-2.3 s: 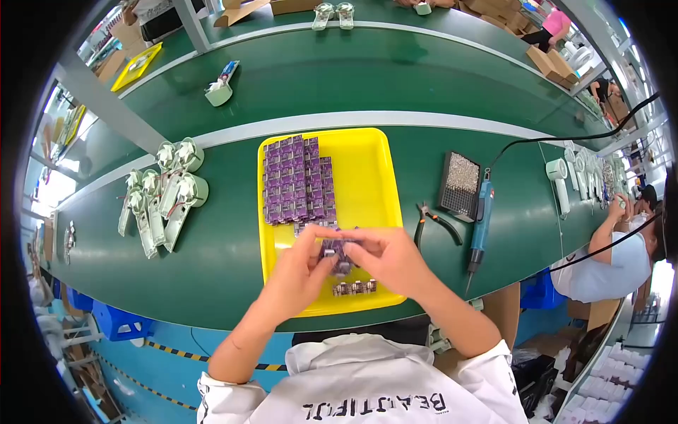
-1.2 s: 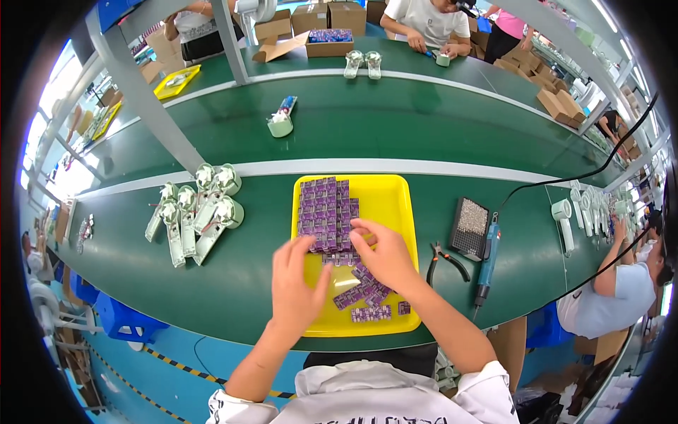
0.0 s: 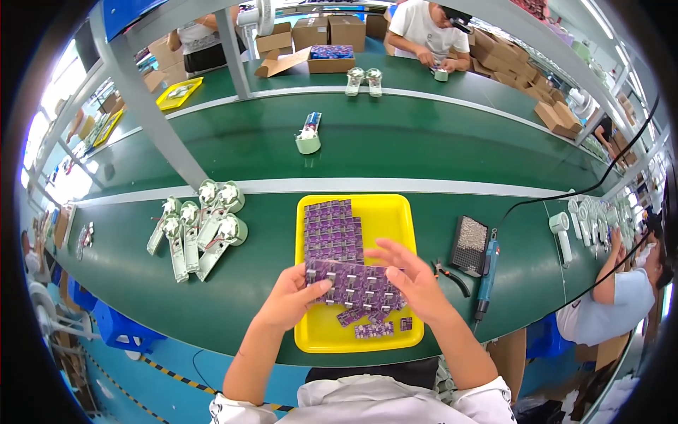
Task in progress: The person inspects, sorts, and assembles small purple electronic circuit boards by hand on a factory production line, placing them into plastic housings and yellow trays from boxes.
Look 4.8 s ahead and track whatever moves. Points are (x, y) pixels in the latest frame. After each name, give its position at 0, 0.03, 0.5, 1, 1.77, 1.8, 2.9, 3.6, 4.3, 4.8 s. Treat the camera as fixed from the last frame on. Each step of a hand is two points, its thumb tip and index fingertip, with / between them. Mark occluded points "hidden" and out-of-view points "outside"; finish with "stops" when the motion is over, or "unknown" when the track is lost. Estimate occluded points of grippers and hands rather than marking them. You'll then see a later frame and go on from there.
purple circuit board panel: (353, 285) (354, 286) (367, 296) (365, 296) (320, 310) (318, 310) (308, 299) (308, 299) (316, 309) (294, 310)
left hand: (330, 282)/(336, 266) (331, 284)/(338, 268) (344, 293)/(349, 275) (344, 300)/(345, 283) (312, 314)/(309, 292) (311, 315)/(308, 293) (341, 318)/(351, 297) (340, 315)/(346, 294) (309, 323)/(295, 286) (300, 323)/(265, 289)
right hand: (384, 271)/(376, 247) (391, 271)/(381, 246) (389, 297)/(385, 278) (382, 294)/(380, 282) (380, 309)/(372, 292) (380, 308)/(373, 291) (352, 320)/(342, 305) (362, 318)/(355, 309) (374, 315)/(374, 296) (341, 310)/(342, 277)

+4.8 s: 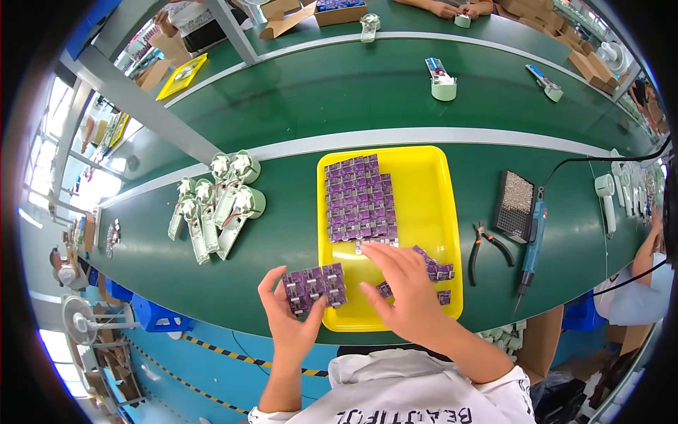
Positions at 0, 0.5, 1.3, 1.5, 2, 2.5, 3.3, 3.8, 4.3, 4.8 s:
purple circuit board panel: (315, 288) (380, 297) (390, 288) (394, 289) (402, 291) (399, 291) (410, 272) (394, 280) hidden hidden
left hand: (324, 300)/(283, 266) (375, 304)/(370, 278) (384, 299)/(381, 277) (384, 297)/(382, 276) (397, 302)/(404, 278) (407, 290)/(415, 261) (412, 275)/(418, 252) (390, 285)/(393, 262) (376, 292)/(368, 257) (362, 255)/(347, 219)
right hand: (366, 287)/(366, 249) (392, 301)/(389, 284) (405, 298)/(407, 279) (415, 294)/(416, 275) (420, 288)/(409, 263) (423, 281)/(417, 254) (421, 274)/(421, 263) (406, 284)/(403, 262) (413, 282)/(417, 254) (349, 160)/(354, 144)

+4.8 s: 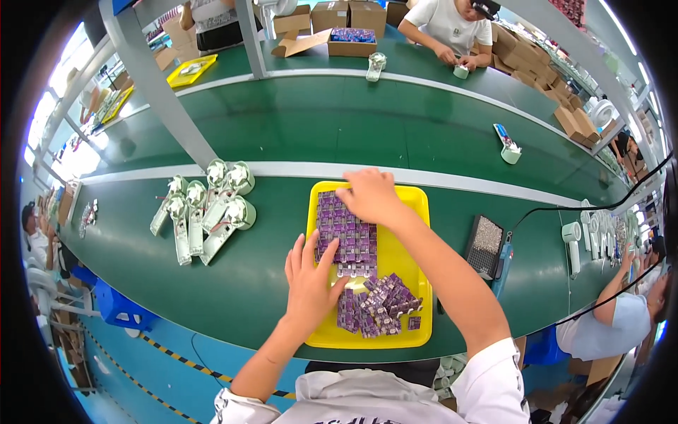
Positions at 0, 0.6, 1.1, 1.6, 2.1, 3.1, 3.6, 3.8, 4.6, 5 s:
purple circuit board panel: (343, 226) (341, 221) (354, 277) (348, 291) (369, 287) (363, 288) (366, 293) (367, 292) (394, 280) (361, 290)
left hand: (343, 278)/(335, 243) (325, 273)/(298, 241) (346, 285)/(344, 272) (344, 295)/(343, 278) (369, 295)/(367, 283) (371, 301)/(367, 275) (356, 307)/(361, 289) (370, 311)/(373, 294) (339, 298)/(338, 276) (340, 300)/(346, 287)
right hand: (342, 189)/(349, 175) (359, 210)/(357, 183) (382, 281)/(379, 259) (401, 285)/(389, 273) (391, 297)/(380, 283) (381, 300)/(375, 288) (390, 297)/(382, 284) (383, 295)/(375, 285) (396, 288)/(388, 274) (368, 298)/(359, 284)

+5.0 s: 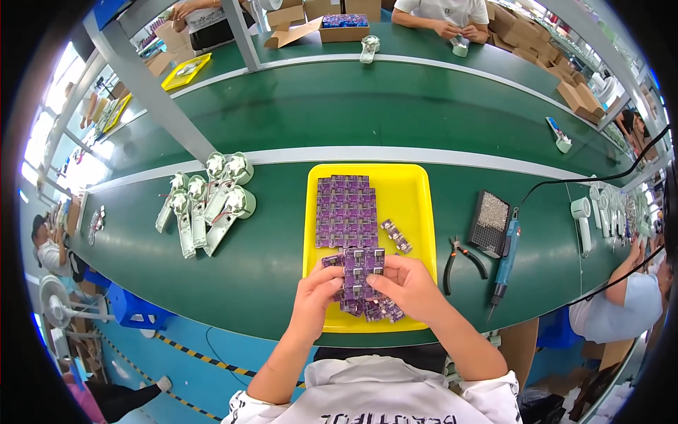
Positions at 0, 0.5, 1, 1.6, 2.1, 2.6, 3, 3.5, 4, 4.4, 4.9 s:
purple circuit board panel: (361, 272) (358, 265) (359, 270) (383, 264) (419, 248) (391, 243) (370, 258) (373, 249) (368, 259) (366, 253) hidden
left hand: (341, 284)/(346, 270) (357, 281)/(365, 268) (353, 281)/(357, 263) (372, 293)/(369, 279) (324, 276)/(336, 265) (345, 255)/(348, 242) (364, 260)/(368, 255) (370, 269)/(377, 249) (362, 273)/(355, 242) (356, 268)/(349, 249) (353, 285)/(348, 253)
right hand: (368, 280)/(359, 267) (368, 280)/(364, 271) (367, 283)/(366, 272) (397, 270)/(396, 262) (418, 256)/(417, 243) (387, 250)/(387, 236) (394, 273)/(385, 264) (388, 262)/(386, 224) (372, 261)/(362, 247) (370, 256)/(367, 245) (383, 240)/(381, 208)

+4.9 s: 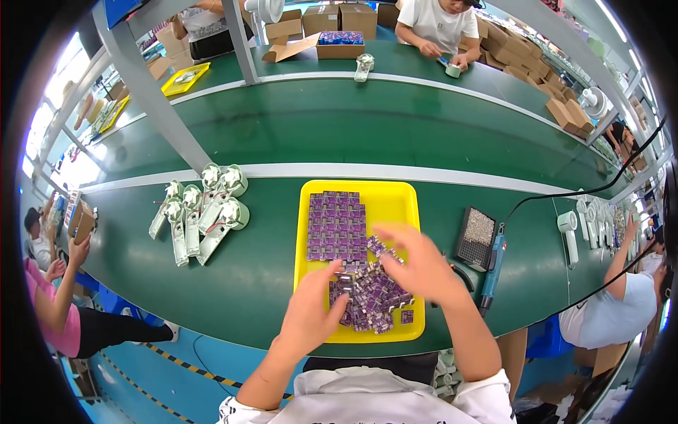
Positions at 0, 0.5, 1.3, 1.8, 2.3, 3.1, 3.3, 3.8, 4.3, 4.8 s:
purple circuit board panel: (341, 225) (343, 227) (361, 261) (366, 267) (371, 283) (367, 289) (360, 287) (362, 287) (356, 282) (350, 273)
left hand: (345, 297)/(340, 267) (335, 261)/(318, 234) (335, 268)/(338, 247) (337, 269)/(341, 249) (346, 291)/(351, 252) (345, 294)/(345, 251) (349, 295)/(355, 269) (346, 298)/(336, 248) (351, 297)/(362, 259) (347, 289)/(352, 258)
right hand: (375, 254)/(373, 224) (352, 203)/(359, 188) (384, 258)/(373, 242) (387, 272)/(382, 259) (388, 275)/(382, 258) (374, 284)/(369, 269) (365, 284)/(360, 270) (363, 283)/(356, 267) (359, 283)/(351, 267) (353, 276)/(348, 262)

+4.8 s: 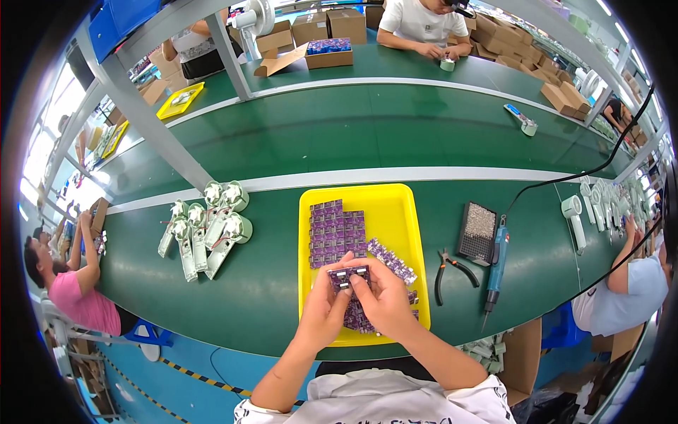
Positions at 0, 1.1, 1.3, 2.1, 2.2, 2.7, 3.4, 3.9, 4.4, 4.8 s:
purple circuit board panel: (326, 232) (327, 237) (330, 231) (359, 250) (357, 255) (362, 268) (377, 268) (353, 278) (362, 277) (353, 280)
left hand: (349, 292)/(351, 262) (338, 303)/(331, 275) (330, 296)/(320, 271) (330, 263)/(334, 244) (332, 264)/(334, 244) (328, 281)/(321, 241) (328, 290)/(324, 255) (346, 288)/(350, 259) (331, 291)/(328, 264) (341, 302)/(339, 263)
right hand: (353, 280)/(347, 266) (331, 209)/(335, 193) (327, 211)/(334, 196) (379, 253)/(375, 238) (378, 261)/(374, 245) (376, 271)/(373, 256) (373, 279)/(371, 265) (356, 287)/(352, 279) (355, 285)/(346, 273) (355, 288)/(346, 274)

